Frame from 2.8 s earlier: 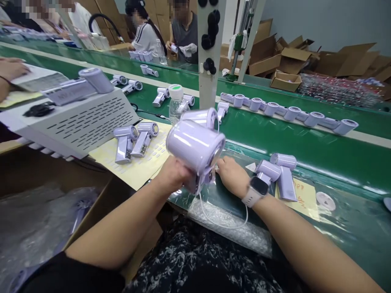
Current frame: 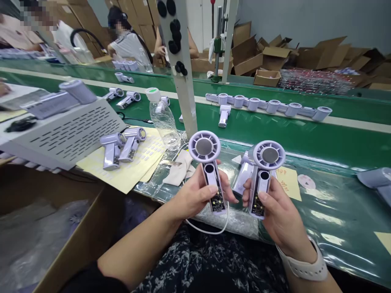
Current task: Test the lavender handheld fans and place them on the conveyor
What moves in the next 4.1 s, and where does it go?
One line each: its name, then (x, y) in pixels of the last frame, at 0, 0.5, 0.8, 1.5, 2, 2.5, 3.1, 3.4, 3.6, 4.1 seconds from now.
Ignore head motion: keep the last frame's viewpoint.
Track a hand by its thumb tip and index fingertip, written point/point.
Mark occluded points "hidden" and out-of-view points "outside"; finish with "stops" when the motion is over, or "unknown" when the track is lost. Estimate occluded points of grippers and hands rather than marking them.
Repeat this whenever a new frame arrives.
lavender handheld fan: (209, 168) (210, 165) (206, 166) (204, 162) (209, 163) (216, 169) (219, 176) (217, 173) (236, 175) (253, 183)
lavender handheld fan: (265, 174) (256, 173) (254, 177) (254, 178) (261, 176) (262, 182) (265, 185) (276, 192) (294, 184) (295, 183)
left hand: (219, 186)/(221, 166) (220, 186)/(218, 167) (216, 177)/(213, 163) (214, 174)/(212, 161) (218, 173)/(212, 163) (213, 171)/(214, 166) (232, 204)/(231, 177) (216, 173)/(234, 175) (231, 173)/(240, 174) (249, 184)/(242, 174)
right hand: (256, 187)/(253, 178) (252, 187)/(248, 178) (248, 187)/(243, 181) (250, 187)/(245, 182) (257, 189)/(248, 182) (269, 182)/(247, 183) (272, 182)/(256, 190) (280, 177)/(264, 192) (302, 172)/(283, 180) (299, 173)/(296, 155)

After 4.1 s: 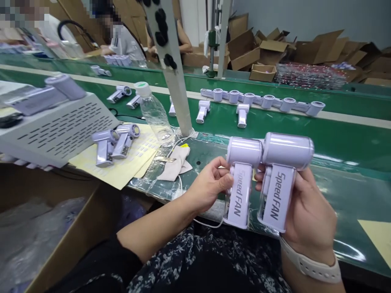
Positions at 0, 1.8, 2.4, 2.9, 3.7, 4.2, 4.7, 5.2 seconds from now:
lavender handheld fan: (241, 177) (197, 196) (227, 199) (234, 194) (242, 196) (248, 195) hidden hidden
lavender handheld fan: (282, 177) (284, 200) (217, 218) (224, 221) (229, 228) (255, 226) hidden hidden
lavender handheld fan: (203, 111) (203, 111) (203, 111) (203, 111) (203, 111) (203, 111) (203, 111) (185, 130)
lavender handheld fan: (243, 115) (243, 115) (243, 115) (243, 115) (243, 115) (243, 115) (243, 115) (210, 135)
left hand: (236, 178)/(232, 169) (209, 176)/(197, 150) (210, 159)/(222, 164) (238, 168)/(233, 157) (251, 182)/(241, 155) (214, 149)/(219, 154) (190, 178)/(196, 178) (187, 174)/(192, 175)
right hand: (285, 166)/(284, 149) (262, 199)/(278, 156) (229, 187)/(218, 187) (229, 190)/(231, 172) (229, 202)/(228, 185) (244, 206)/(258, 171) (300, 146)/(300, 141) unknown

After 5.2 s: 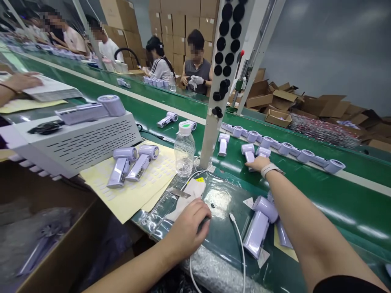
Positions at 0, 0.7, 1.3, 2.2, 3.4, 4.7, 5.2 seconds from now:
lavender handheld fan: (243, 171) (195, 224) (194, 264) (159, 254) (97, 241) (164, 281) outside
lavender handheld fan: (273, 180) (212, 201) (221, 214) (197, 223) (141, 218) (187, 290) (169, 283)
white charging cable: (243, 265) outside outside outside outside stops
small white wiping cloth: (188, 195) (188, 195) (188, 195) hidden (197, 204) (214, 217) (185, 217)
left hand: (206, 220)/(211, 223) (184, 205)/(206, 200) (174, 210)/(212, 220) (141, 226)/(190, 234) (84, 229)/(142, 231) (175, 229)/(193, 279) (171, 236)/(196, 261)

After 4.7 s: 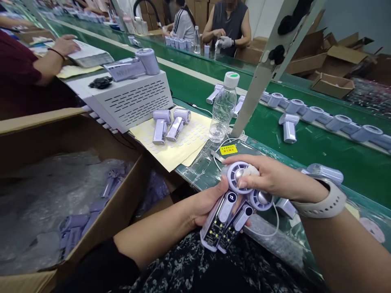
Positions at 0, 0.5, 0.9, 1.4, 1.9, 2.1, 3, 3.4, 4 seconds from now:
lavender handheld fan: (229, 202) (221, 209) (234, 190) (250, 163) (276, 180) (268, 177) (267, 182) (262, 179) (237, 164)
lavender handheld fan: (247, 213) (236, 206) (275, 204) (334, 201) (324, 203) (322, 201) (310, 203) (313, 203) (291, 199)
small white wiping cloth: (249, 175) (222, 172) (244, 157) stops
left hand: (219, 176)/(235, 214) (219, 179)/(236, 203) unknown
right hand: (232, 181)/(220, 164) (213, 150)/(223, 171) (246, 154)/(255, 133) (316, 218)/(302, 203) (317, 215)/(298, 207) (315, 217)/(297, 207) (305, 209)/(291, 206) (308, 211)/(290, 208) (289, 204)/(272, 201)

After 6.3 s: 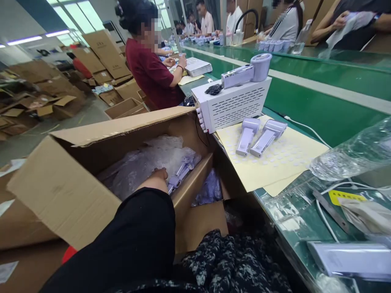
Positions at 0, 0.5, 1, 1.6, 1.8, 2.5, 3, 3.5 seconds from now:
lavender handheld fan: hidden hidden outside outside outside (381, 268) outside hidden
clear plastic bag: hidden (172, 157) (206, 161) (326, 200) (326, 196) (314, 224) outside hidden

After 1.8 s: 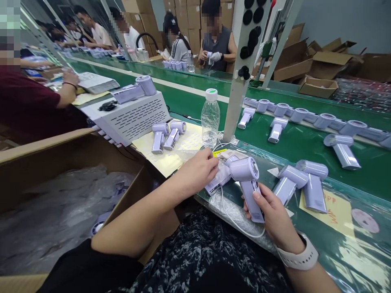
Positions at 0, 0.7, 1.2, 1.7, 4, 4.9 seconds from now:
lavender handheld fan: (220, 177) (220, 177) (220, 177) (220, 177) (210, 158) (206, 158)
lavender handheld fan: (248, 184) (223, 179) (231, 191) (179, 233) hidden hidden
clear plastic bag: (194, 157) (198, 176) (211, 146) (177, 232) hidden hidden
lavender handheld fan: (342, 151) (342, 151) (342, 151) hidden hidden (326, 184)
lavender handheld fan: (277, 129) (277, 129) (277, 129) (277, 129) hidden (292, 178)
lavender handheld fan: (246, 117) (246, 117) (246, 117) (246, 117) (246, 117) (297, 156)
left hand: (216, 169)/(214, 173) (218, 165)/(218, 163) (218, 176)/(242, 171) (183, 221)/(193, 188) (215, 167)/(212, 155) (208, 169)/(209, 159)
right hand: (251, 189)/(245, 188) (228, 192)/(227, 177) (224, 186)/(221, 196) (184, 217)/(176, 237) unknown

